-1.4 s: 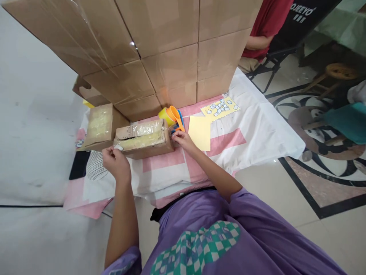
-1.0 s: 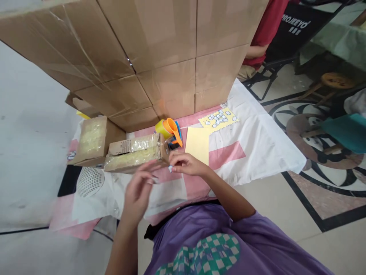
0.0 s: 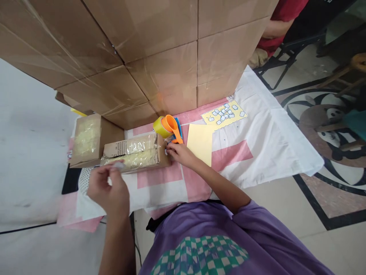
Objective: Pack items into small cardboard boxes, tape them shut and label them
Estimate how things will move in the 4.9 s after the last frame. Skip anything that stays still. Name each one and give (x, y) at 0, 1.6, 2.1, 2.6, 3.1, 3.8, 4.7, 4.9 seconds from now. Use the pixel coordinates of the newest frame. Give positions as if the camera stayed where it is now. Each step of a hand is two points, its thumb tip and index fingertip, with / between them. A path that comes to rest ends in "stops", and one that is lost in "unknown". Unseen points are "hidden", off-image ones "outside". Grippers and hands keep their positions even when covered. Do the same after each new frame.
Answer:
long taped cardboard box: (136, 153) (264, 77) (257, 72) stops
small taped cardboard box: (93, 141) (93, 141) (93, 141) (100, 151) (139, 159) (132, 166) stops
small blue-edged label: (166, 152) hidden hidden hidden hidden (254, 86) stops
small blue-edged label: (117, 166) hidden hidden (62, 175) (142, 196) (158, 205) (160, 176) (160, 190)
right hand: (167, 151)/(167, 153) (260, 85)/(287, 72) (208, 129)/(209, 124) (104, 175)/(113, 148) (155, 180)/(168, 151) (156, 208)/(160, 209) (159, 175)/(165, 178) (161, 191)/(164, 191)

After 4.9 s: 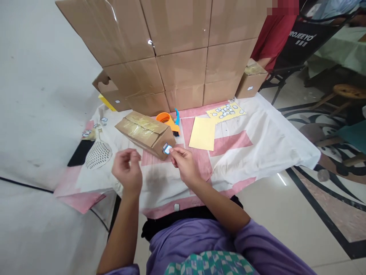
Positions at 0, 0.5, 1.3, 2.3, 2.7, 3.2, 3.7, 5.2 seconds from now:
small blue-edged label: (168, 150) (168, 166) (172, 191) (176, 191) (176, 177) (182, 161) (187, 164) (212, 158)
left hand: (133, 151)/(134, 150) (163, 169)/(163, 170) (169, 187)/(169, 192) (173, 188)/(173, 196) (174, 173)/(173, 182) (180, 169)/(179, 171) (181, 171)/(184, 174) (183, 155)/(182, 160)
right hand: (169, 148)/(171, 155) (170, 166)/(170, 173) (174, 185)/(175, 194) (175, 186)/(178, 194) (176, 173)/(176, 175) (183, 163)/(181, 167) (190, 167)/(188, 171) (216, 160)/(215, 164)

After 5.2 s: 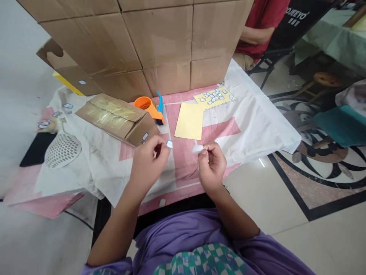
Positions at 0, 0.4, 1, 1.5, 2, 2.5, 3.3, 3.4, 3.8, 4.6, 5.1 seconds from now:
small blue-edged label: (198, 149) (219, 151) (219, 158) (221, 163) (219, 169) (210, 175) (214, 176) (211, 173) (196, 162) (151, 139) (145, 139)
small blue-edged label: (170, 144) (183, 132) (181, 130) stops
small blue-edged label: (162, 202) (162, 202) (162, 202) (162, 202) (162, 202) (176, 167) (192, 126) (192, 129) (188, 129) stops
left hand: (165, 146)/(164, 152) (186, 130)/(182, 130) (183, 132)/(183, 126) (179, 133)/(179, 125) (163, 184)/(160, 187) (167, 202)/(167, 201) (192, 130)/(194, 128) (191, 127)/(193, 126) (198, 164)/(196, 164) (118, 145)/(116, 145) (144, 143)/(128, 140)
right hand: (203, 151)/(202, 156) (223, 151)/(222, 156) (222, 158)/(222, 162) (221, 163)/(220, 169) (220, 168)/(219, 174) (213, 173)/(213, 178) (216, 175)/(215, 180) (213, 172)/(214, 178) (197, 163)/(196, 167) (153, 140)/(156, 142) (150, 140)/(150, 140)

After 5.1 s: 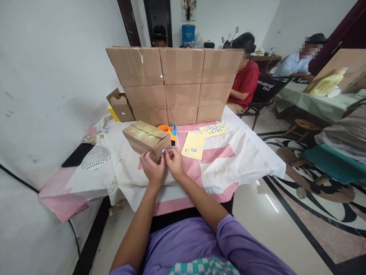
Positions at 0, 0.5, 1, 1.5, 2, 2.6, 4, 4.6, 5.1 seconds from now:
small blue-edged label: (164, 151) (163, 149) (162, 147) (162, 146) (161, 146) (162, 145) (162, 145) (162, 145) (157, 146)
small blue-edged label: (162, 154) (161, 156) hidden hidden hidden hidden (193, 138) (192, 142) (193, 142)
left hand: (162, 155)/(152, 151) (160, 157)/(155, 155) (162, 152)/(146, 149) (160, 149)/(140, 143) (160, 149)/(143, 143) (157, 154)/(156, 156) (162, 156)/(162, 159) (161, 156)/(162, 160) (153, 154)/(157, 159)
right hand: (167, 153)/(166, 154) (163, 157)/(158, 152) (165, 157)/(161, 145) (164, 160)/(161, 145) (162, 160)/(160, 144) (164, 158)/(165, 145) (191, 145)/(193, 141) (190, 144)/(192, 142) (152, 151)/(164, 125)

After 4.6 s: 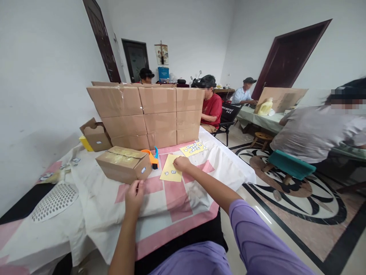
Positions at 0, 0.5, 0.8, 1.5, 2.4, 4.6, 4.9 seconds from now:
small taped cardboard box: (124, 164) (121, 164) (119, 165) (225, 147) (207, 127) stops
open empty cardboard box: (95, 135) (95, 135) (95, 135) (95, 135) (95, 135) (109, 198) (132, 183)
left hand: (142, 183)/(144, 187) (134, 182)/(138, 187) (124, 189)/(128, 198) (131, 186)/(134, 192) (118, 151)/(115, 149) (57, 194)/(75, 188) (72, 168)/(61, 166)
right hand: (172, 165)/(174, 163) (132, 179)/(145, 150) (123, 179)/(135, 153) (227, 157)/(239, 146) (211, 166)/(211, 160) (130, 184)/(130, 155) unknown

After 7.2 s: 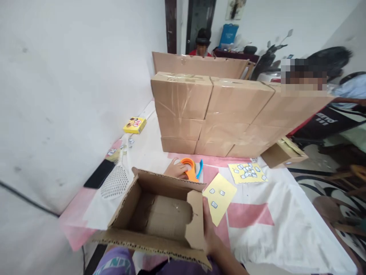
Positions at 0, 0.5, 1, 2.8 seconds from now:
open empty cardboard box: (160, 218) (182, 191) (162, 211) hidden
yellow snack box: (134, 125) (134, 125) (134, 125) (104, 121)
right hand: (182, 260)/(200, 198) (187, 245)/(196, 195) (181, 257)/(191, 200) unknown

